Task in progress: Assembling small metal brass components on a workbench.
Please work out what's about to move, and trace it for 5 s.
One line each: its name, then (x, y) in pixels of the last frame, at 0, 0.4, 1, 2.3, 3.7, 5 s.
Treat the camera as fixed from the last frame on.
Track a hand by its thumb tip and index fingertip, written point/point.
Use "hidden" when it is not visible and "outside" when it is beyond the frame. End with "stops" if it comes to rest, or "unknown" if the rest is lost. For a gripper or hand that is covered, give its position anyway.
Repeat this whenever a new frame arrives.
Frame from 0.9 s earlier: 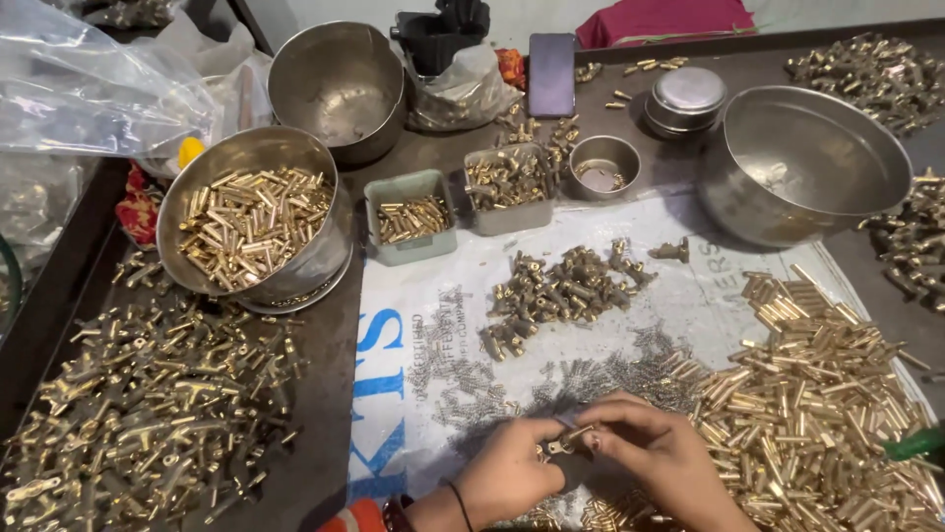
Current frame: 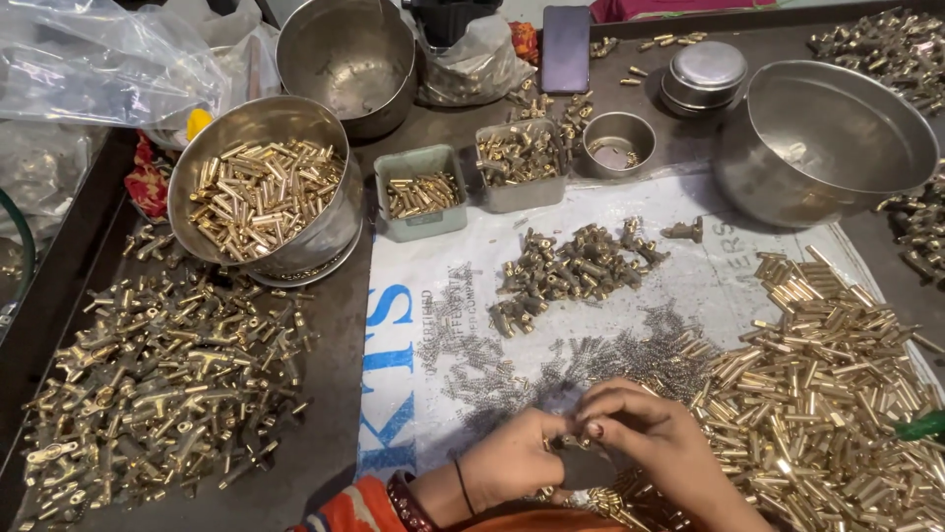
brass component with dark body: (564, 442) (546, 443) (533, 439) hidden hidden hidden
brass component with dark body: hidden hidden hidden hidden (517, 317) (565, 431)
left hand: (585, 464)/(600, 461) (569, 410)/(584, 432) (547, 385)/(570, 420) (313, 322)/(305, 291) (525, 338)/(516, 310) (560, 459)/(572, 433)
right hand: (594, 432)/(585, 428) (633, 467)/(617, 446) (622, 465)/(616, 444) (584, 444)/(587, 429) (589, 351)/(593, 336) (605, 445)/(598, 422)

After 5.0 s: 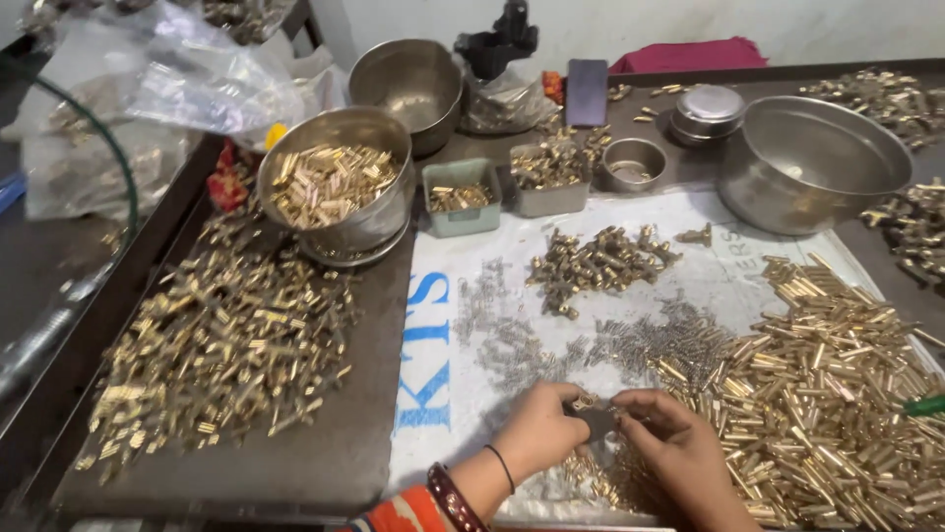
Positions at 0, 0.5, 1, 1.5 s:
brass component with dark body: (586, 405) (595, 404) (602, 397) (579, 382)
left hand: (582, 428)/(592, 409) (583, 420)/(596, 393) (599, 424)/(616, 402) (589, 404)/(588, 381)
right hand: (624, 426)/(617, 405) (621, 415)/(617, 395) (650, 390)/(634, 386) (671, 374)/(673, 359)

